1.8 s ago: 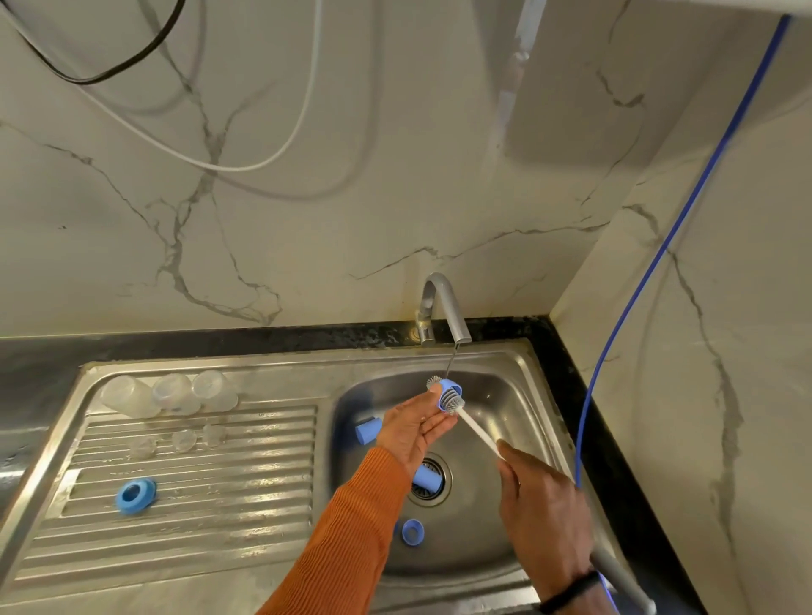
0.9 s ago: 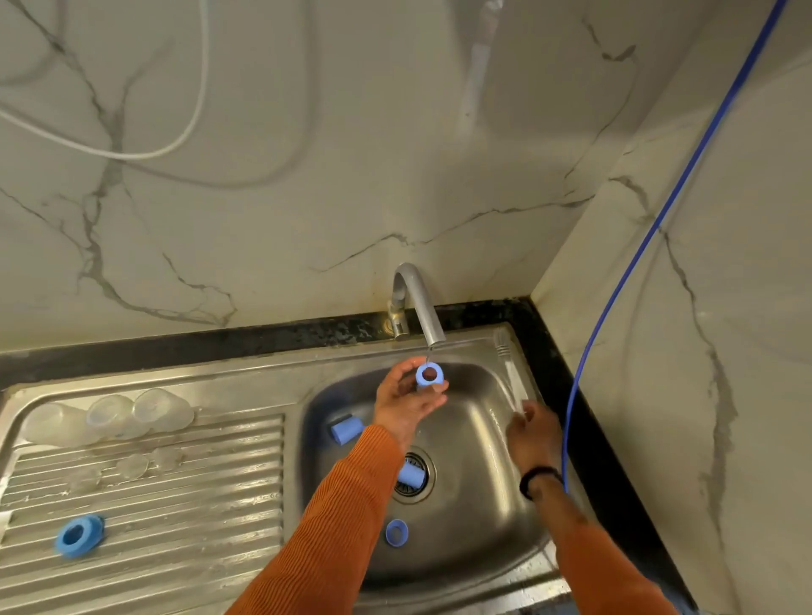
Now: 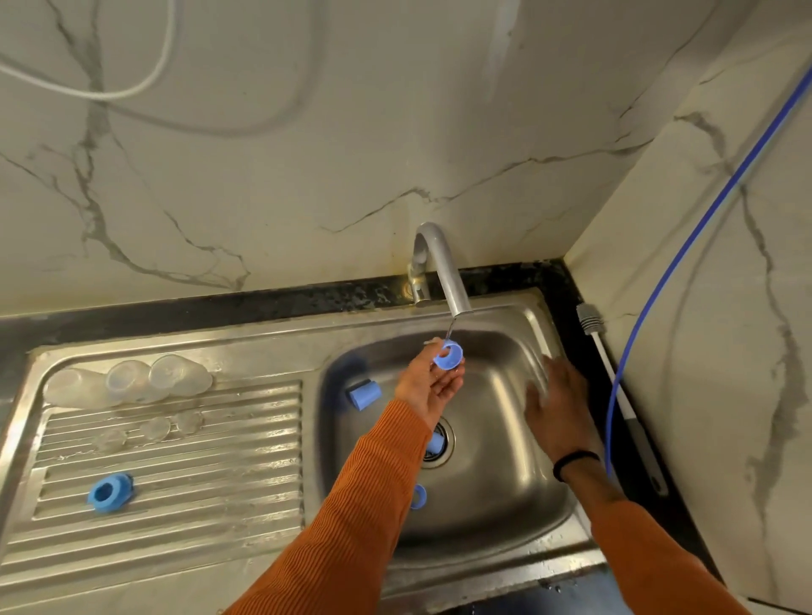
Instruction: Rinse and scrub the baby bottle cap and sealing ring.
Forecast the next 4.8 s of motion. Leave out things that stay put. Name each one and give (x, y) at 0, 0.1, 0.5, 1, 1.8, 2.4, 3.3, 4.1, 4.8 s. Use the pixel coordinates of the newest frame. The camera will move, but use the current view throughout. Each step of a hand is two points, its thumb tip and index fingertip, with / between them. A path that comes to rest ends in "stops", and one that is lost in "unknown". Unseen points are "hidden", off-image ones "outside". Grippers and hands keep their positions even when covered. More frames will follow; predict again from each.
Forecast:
periwinkle bottle screw ring: (448, 355) (445, 360) (435, 350) (448, 353) (430, 398) (210, 467) (162, 475) stops
periwinkle bottle screw ring: (419, 496) (419, 496) (419, 496) (419, 496) (419, 496) hidden hidden (436, 411) (435, 340)
left hand: (442, 343)/(449, 356) (438, 347)/(454, 362) (429, 339)/(438, 350) (436, 356)/(445, 354) (418, 415)/(419, 393) (185, 495)/(193, 476) (283, 465)/(286, 452) (390, 453)/(388, 453) (446, 344)/(431, 332)
right hand: (532, 389)/(543, 365) (488, 375)/(493, 358) (445, 346)/(440, 340) (445, 360)/(452, 345) (429, 413)/(426, 383) (201, 485)/(197, 454) (330, 445)/(327, 440) (435, 429)/(434, 416) (445, 360)/(449, 331)

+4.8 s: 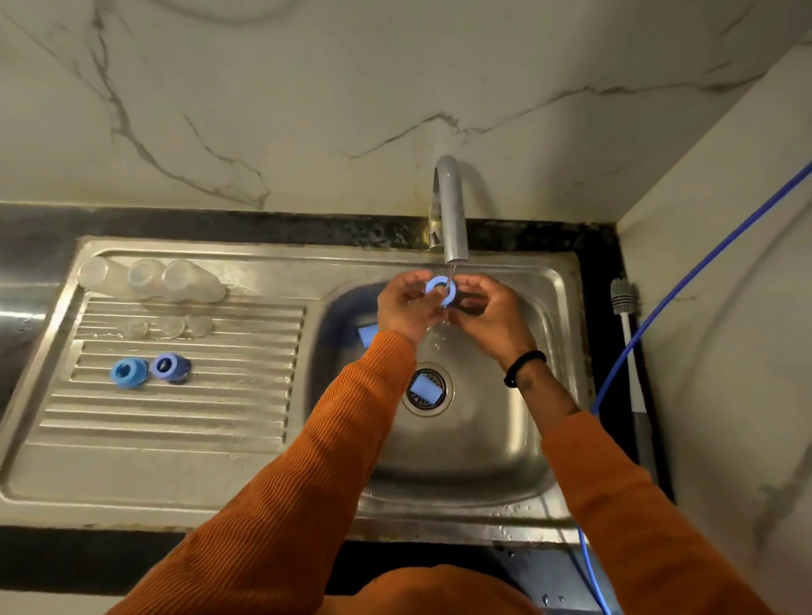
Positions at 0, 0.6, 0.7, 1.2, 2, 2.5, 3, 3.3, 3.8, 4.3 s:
white and grey bottle brush: (636, 383) (636, 383) (632, 380) (522, 404) (419, 488) (402, 495) (411, 481) (406, 479) (409, 465) (411, 456)
periwinkle bottle screw ring: (440, 290) (443, 296) (447, 295) (407, 295) (385, 321) (373, 310) (370, 309) (367, 309) (375, 300) (372, 316)
left hand: (447, 295)/(434, 280) (436, 286)/(448, 293) (438, 283)/(452, 290) (400, 268)/(427, 298) (362, 307)/(391, 315) (351, 295)/(375, 305) (345, 293)/(370, 300) (362, 310)/(369, 293) (372, 306)/(379, 293) (373, 313)/(381, 299)
right hand: (443, 312)/(454, 283) (615, 382)/(635, 380) (616, 384)/(637, 381) (513, 389)/(507, 371) (392, 444)/(381, 417) (383, 446)/(362, 410) (394, 452)/(369, 404) (394, 453)/(374, 410) (399, 447)/(390, 403) (397, 415)/(361, 401)

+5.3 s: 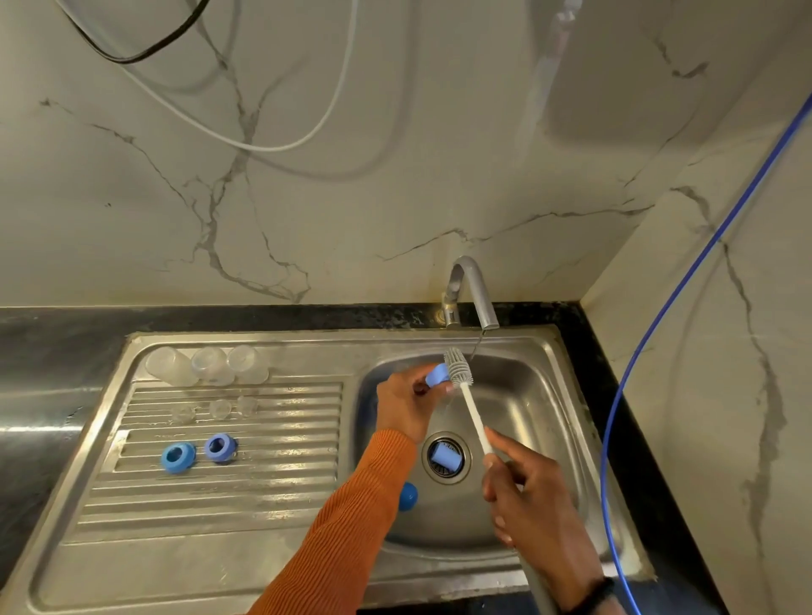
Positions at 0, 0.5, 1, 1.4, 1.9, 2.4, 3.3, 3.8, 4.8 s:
white and grey bottle brush: (500, 482) (489, 481) (474, 485) (476, 480) (510, 516) (526, 511) (581, 417) (615, 418) (615, 424)
periwinkle bottle screw ring: (438, 375) (438, 386) (412, 395) (428, 371) (438, 372) (464, 394) (476, 362) (486, 361) (462, 360)
left hand: (450, 386)/(444, 366) (446, 395)/(443, 397) (421, 381)/(427, 382) (426, 371)/(433, 378) (436, 369)/(442, 376) (467, 414)/(473, 384) (486, 384)/(475, 354) (496, 370)/(483, 347) (466, 375)/(462, 352)
right hand: (486, 458)/(481, 421) (476, 447)/(461, 421) (462, 460)/(441, 445) (470, 451)/(464, 435) (498, 491)/(495, 458) (511, 481)/(501, 450) (573, 417)/(575, 405) (599, 426)/(608, 410) (466, 363)/(465, 362)

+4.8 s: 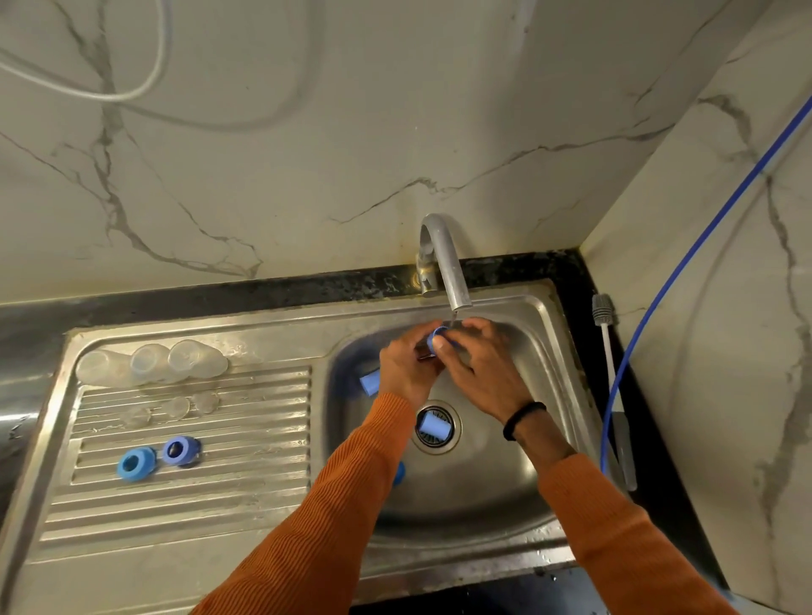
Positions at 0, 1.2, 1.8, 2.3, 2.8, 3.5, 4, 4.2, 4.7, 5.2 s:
periwinkle bottle screw ring: (438, 339) (457, 414) (434, 437) (288, 448) (217, 447) stops
light blue cylindrical bottle cap: (435, 427) (435, 427) (435, 427) (435, 427) (435, 427) (435, 427) (435, 427) (435, 427) (431, 424) (431, 410)
left hand: (442, 356)/(438, 330) (418, 402)/(417, 373) (424, 439)/(423, 425) (263, 468)/(269, 453) (203, 474)/(203, 448) (204, 477)/(191, 448) (365, 453)/(364, 439) (363, 462)/(375, 452) (404, 480)/(390, 451) (401, 407)/(409, 403)
right hand: (440, 345)/(441, 340) (452, 420)/(447, 418) (425, 452)/(447, 429) (270, 473)/(287, 450) (210, 463)/(210, 452) (226, 461)/(230, 427) (396, 456)/(400, 442) (419, 463)/(421, 453) (427, 433)/(435, 413) (427, 425)/(436, 411)

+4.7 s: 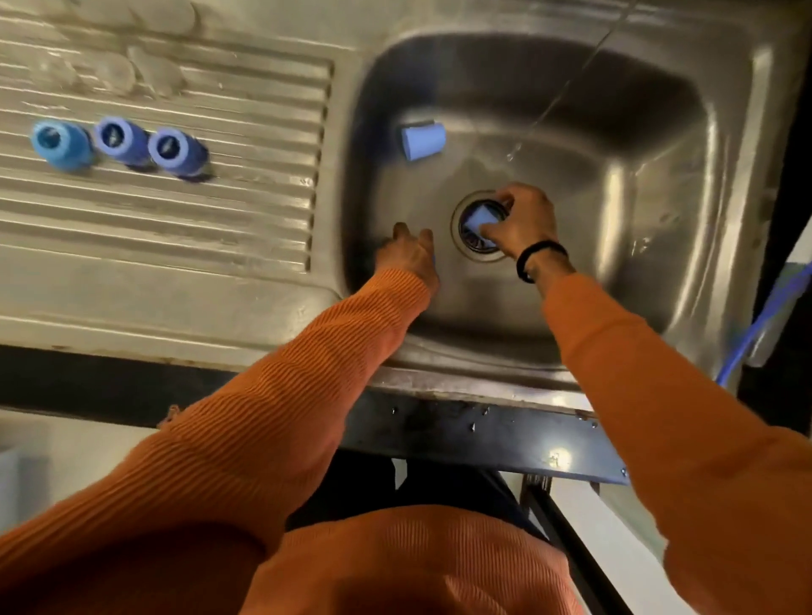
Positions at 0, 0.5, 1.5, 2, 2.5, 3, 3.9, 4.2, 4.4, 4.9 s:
white and grey bottle brush: (789, 285) (789, 285) (789, 285) (789, 285) (789, 285) (789, 285) (789, 285) outside outside (642, 336)
deep blue domed bottle cap: (424, 264) (424, 264) (424, 264) (424, 264) (448, 233) (531, 135) (615, 75) (603, 63) (541, 80) (526, 107)
light blue cylindrical bottle cap: (482, 223) (488, 205) (479, 225) (488, 234) stops
left hand: (432, 278)/(422, 240) (451, 186)/(463, 186) (414, 205)/(406, 187) (428, 278)/(430, 233) (445, 232)/(453, 210) (510, 145)/(536, 149) (651, 58)/(622, 37) (639, 48)/(626, 16) (549, 27)/(563, 71) (538, 53)/(528, 101)
right hand: (477, 229)/(496, 208) (480, 220)/(498, 206) (487, 239)/(487, 218) (486, 232)/(494, 225) (481, 245)/(499, 226) (643, 178)/(669, 154) (726, 41)/(686, 75) (800, 208)/outside (796, 209)/(806, 224) (613, 264)/(620, 209)

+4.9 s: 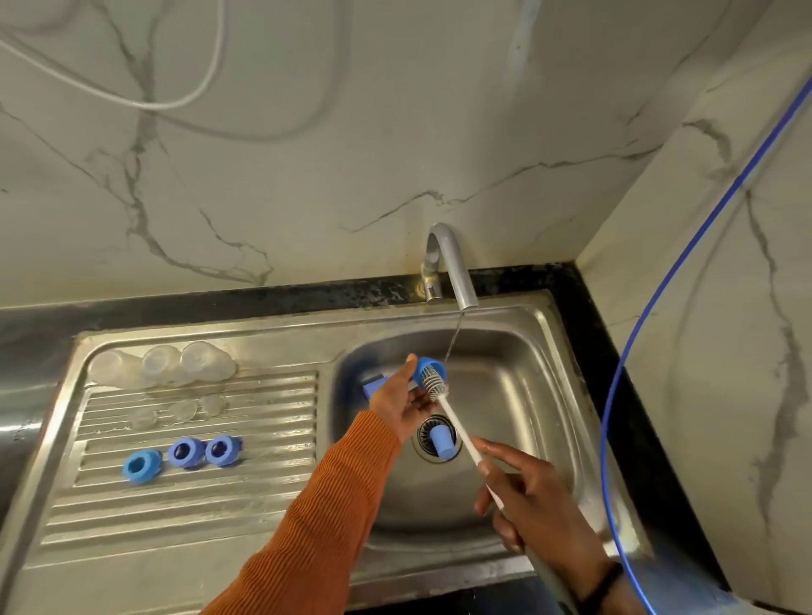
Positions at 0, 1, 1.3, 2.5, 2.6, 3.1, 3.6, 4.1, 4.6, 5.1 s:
white and grey bottle brush: (497, 497) (516, 505) (494, 492) (570, 410) (590, 401) (624, 401) (626, 404) (626, 404) (626, 404) hidden
deep blue domed bottle cap: (429, 372) (442, 374) (422, 369) (459, 335) (456, 324) (452, 343) (455, 344) (452, 352) (451, 422) (182, 507)
left hand: (422, 358)/(427, 373) (427, 363)/(438, 371) (426, 363)/(423, 361) (446, 330)/(462, 338) (447, 318)/(468, 330) (437, 336)/(449, 348) (438, 340)/(448, 346) (449, 361)/(452, 330) (418, 450)/(416, 413) (192, 519)/(182, 491)
right hand: (483, 460)/(474, 433) (493, 459)/(483, 429) (483, 478)/(471, 439) (561, 416)/(566, 408) (587, 413)/(592, 389) (578, 414)/(586, 386) (446, 353)/(441, 365) (459, 336)/(441, 341) (463, 438)/(458, 428) (194, 512)/(204, 482)

